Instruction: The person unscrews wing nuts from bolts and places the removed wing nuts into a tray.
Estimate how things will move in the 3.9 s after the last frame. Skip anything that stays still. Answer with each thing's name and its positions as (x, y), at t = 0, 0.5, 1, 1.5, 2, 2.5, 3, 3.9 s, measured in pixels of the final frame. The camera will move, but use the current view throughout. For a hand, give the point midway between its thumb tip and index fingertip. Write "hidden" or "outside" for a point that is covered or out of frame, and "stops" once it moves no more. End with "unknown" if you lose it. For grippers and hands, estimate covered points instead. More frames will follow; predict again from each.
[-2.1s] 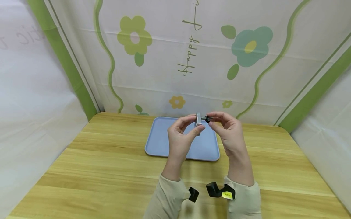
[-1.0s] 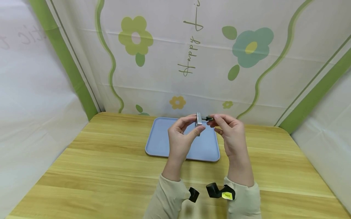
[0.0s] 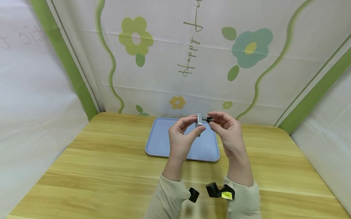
right hand: (210, 118) (218, 116) (213, 117) (210, 117) (210, 118) (209, 119) (220, 116) (214, 117)

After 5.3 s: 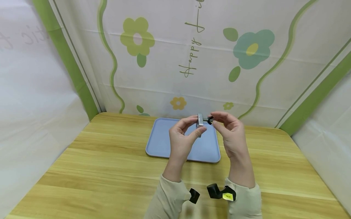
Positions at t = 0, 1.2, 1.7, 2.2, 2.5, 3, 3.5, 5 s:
right hand: (213, 118) (213, 117) (211, 119) (221, 115) (218, 116) (216, 118) (213, 119) (220, 116)

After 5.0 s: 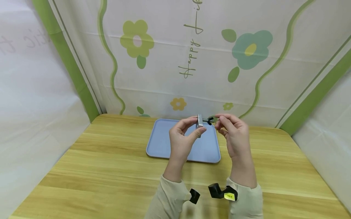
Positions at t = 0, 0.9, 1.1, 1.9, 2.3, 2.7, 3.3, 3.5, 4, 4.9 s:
right hand: (219, 116) (213, 119) (212, 119) (210, 120) (213, 118) (219, 116) (214, 118) (213, 118) (211, 119) (219, 116)

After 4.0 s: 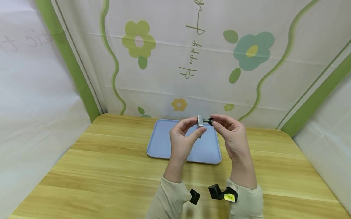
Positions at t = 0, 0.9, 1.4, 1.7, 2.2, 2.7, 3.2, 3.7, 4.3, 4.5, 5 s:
right hand: (213, 120) (220, 117) (216, 118) (214, 119) (211, 120) (215, 118) (218, 117) (214, 119) stops

